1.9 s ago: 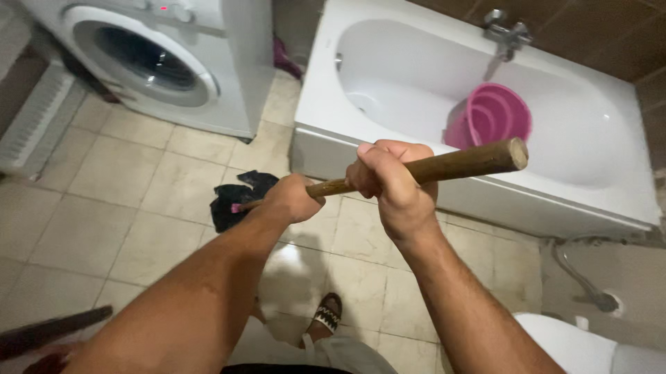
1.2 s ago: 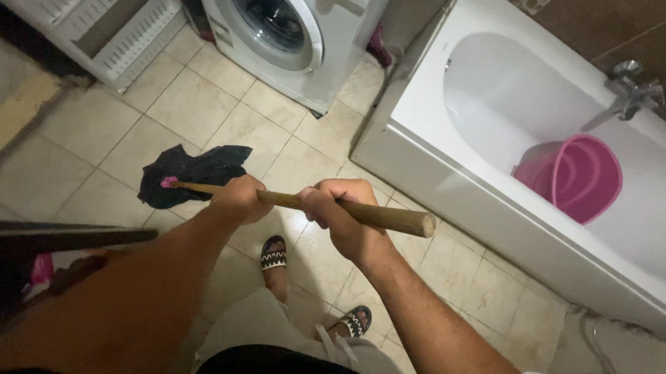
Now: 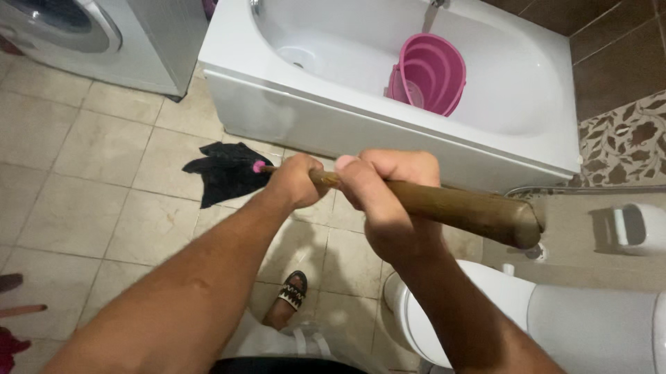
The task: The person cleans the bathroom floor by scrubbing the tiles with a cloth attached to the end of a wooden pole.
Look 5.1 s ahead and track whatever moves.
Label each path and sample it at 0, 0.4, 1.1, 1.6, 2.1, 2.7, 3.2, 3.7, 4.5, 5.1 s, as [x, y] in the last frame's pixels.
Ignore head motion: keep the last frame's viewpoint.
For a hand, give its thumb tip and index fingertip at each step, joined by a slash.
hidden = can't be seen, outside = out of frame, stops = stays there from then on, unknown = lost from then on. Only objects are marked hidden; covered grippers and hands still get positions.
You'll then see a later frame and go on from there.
wooden mop with black cloth: [325, 179] [264, 188] [73, 290] [182, 237] [347, 185] [291, 216] [170, 290] [201, 272] [380, 205] [269, 259]
left hand: [331, 182]/[316, 189] [270, 198]/[269, 196] [110, 290]/[113, 289] [196, 238]/[200, 242] [348, 181]/[339, 188] [293, 223]/[289, 220] [188, 295]/[182, 291] [216, 267]/[212, 268] [371, 200]/[366, 195] [276, 256]/[271, 253]
right hand: [352, 168]/[366, 215] [299, 146]/[308, 188] [51, 244]/[71, 277] [181, 202]/[198, 239] [376, 184]/[391, 225] [338, 164]/[347, 204] [170, 246]/[182, 275] [200, 240]/[221, 276] [439, 193]/[440, 231] [299, 218]/[319, 255]

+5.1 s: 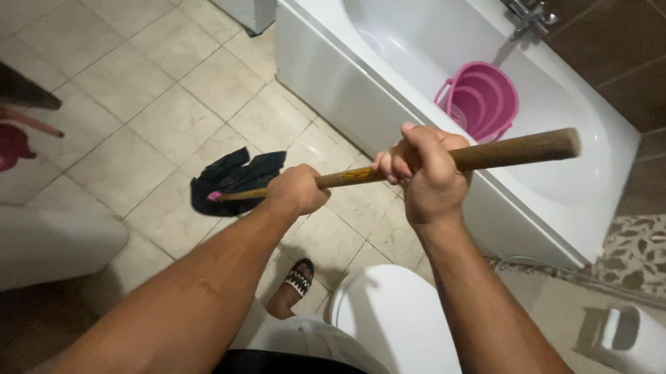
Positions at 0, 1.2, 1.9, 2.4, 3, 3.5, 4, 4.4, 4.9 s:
wooden mop with black cloth: [335, 180] [377, 159] [349, 150] [292, 117] [247, 77] [168, 21] outside outside outside
left hand: [327, 194]/[321, 192] [358, 169]/[356, 169] [335, 164]/[331, 160] [294, 135]/[290, 129] [254, 95]/[249, 89] [181, 54]/[181, 46] outside outside outside
right hand: [412, 126]/[415, 168] [435, 135]/[422, 168] [426, 132]/[415, 170] [331, 88]/[321, 128] [257, 63]/[258, 92] outside/[178, 20] outside outside outside

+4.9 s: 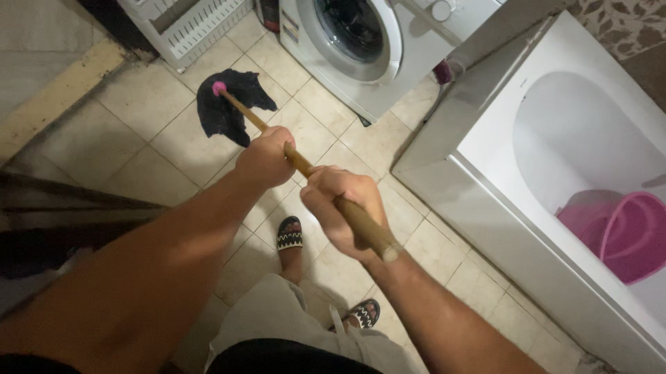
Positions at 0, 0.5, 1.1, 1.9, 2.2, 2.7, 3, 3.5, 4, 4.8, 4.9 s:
wooden mop with black cloth: [297, 160] [441, 221] [642, 328] [460, 210] [417, 187] [541, 262] outside [652, 357] [439, 250] [422, 244] [472, 262]
left hand: [296, 149]/[291, 146] [402, 208]/[398, 201] [553, 285]/[533, 284] [423, 195]/[415, 190] [381, 176]/[377, 167] [480, 238]/[470, 232] [578, 302]/[558, 293] [565, 322]/[548, 311] [400, 236]/[386, 234] [382, 234]/[372, 234] [420, 242]/[410, 244]
right hand: [307, 190]/[319, 209] [538, 265]/[540, 307] outside [549, 246]/[533, 281] [483, 233]/[489, 263] outside outside outside [548, 274]/[548, 315] [526, 264]/[521, 298] [612, 304]/[604, 339]

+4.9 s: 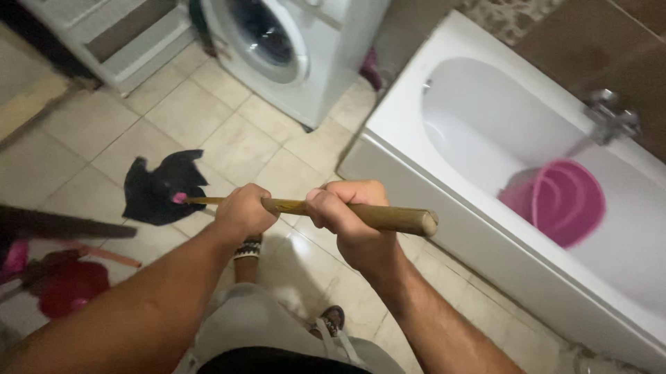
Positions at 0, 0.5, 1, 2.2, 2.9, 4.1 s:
wooden mop with black cloth: [281, 207] [478, 255] [422, 251] [468, 285] [593, 346] [411, 343]
left hand: [273, 209]/[269, 213] [445, 243]/[433, 243] [400, 250]/[389, 248] [427, 264]/[419, 272] [534, 324]/[521, 312] [385, 329]/[373, 323]
right hand: [317, 198]/[325, 230] [591, 284]/[596, 334] [532, 241]/[536, 284] [593, 314]/[597, 361] outside [500, 356]/outside

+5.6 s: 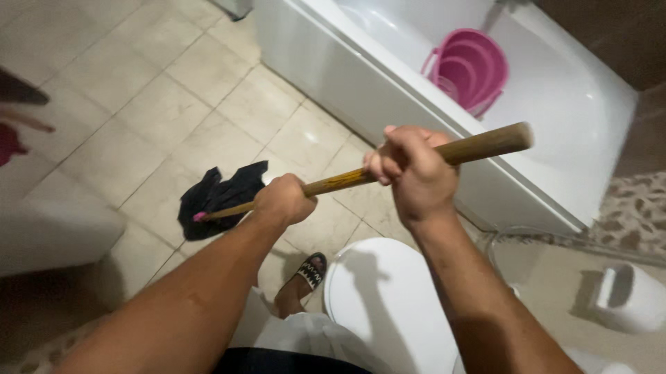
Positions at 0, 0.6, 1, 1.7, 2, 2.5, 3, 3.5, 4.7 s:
wooden mop with black cloth: [321, 186] [285, 217] [367, 179] [494, 199] [460, 196] [305, 220] [294, 222] [453, 201] [341, 178]
left hand: [314, 199]/[305, 195] [281, 226]/[274, 232] [350, 189]/[344, 192] [460, 208]/[453, 204] [435, 204]/[427, 202] [303, 233]/[298, 230] [290, 235]/[287, 234] [421, 206]/[414, 211] [321, 178]/[311, 176]
right hand: [395, 128]/[403, 165] [321, 171]/[337, 204] [452, 132]/[450, 175] [622, 183]/[588, 220] [640, 160]/[626, 224] [375, 146]/[381, 187] [344, 149]/[354, 187] [604, 158]/[596, 211] [394, 177]/[385, 203]

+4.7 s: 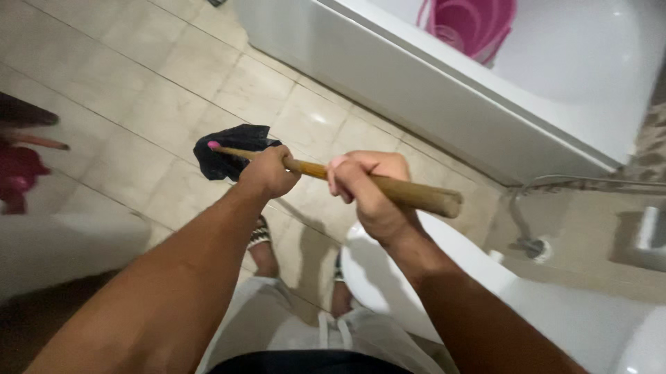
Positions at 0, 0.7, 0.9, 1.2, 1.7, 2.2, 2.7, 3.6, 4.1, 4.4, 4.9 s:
wooden mop with black cloth: [306, 168] [202, 168] [203, 165] [271, 147] [487, 164] [563, 210] [421, 165] [236, 64] [141, 18] outside outside
left hand: [296, 167]/[287, 167] [218, 176]/[208, 168] [221, 171]/[206, 160] [283, 145]/[263, 135] [462, 163]/[450, 156] [512, 210]/[500, 203] [402, 160]/[395, 154] [249, 83]/[241, 67] [161, 46]/[159, 34] [87, 1]/outside outside
right hand: [342, 166]/[337, 195] [188, 161]/[199, 188] [186, 157]/[199, 187] [273, 123]/[279, 161] [600, 158]/[564, 203] outside [491, 179]/[471, 210] [230, 42]/[236, 74] [123, 4]/[154, 24] outside outside

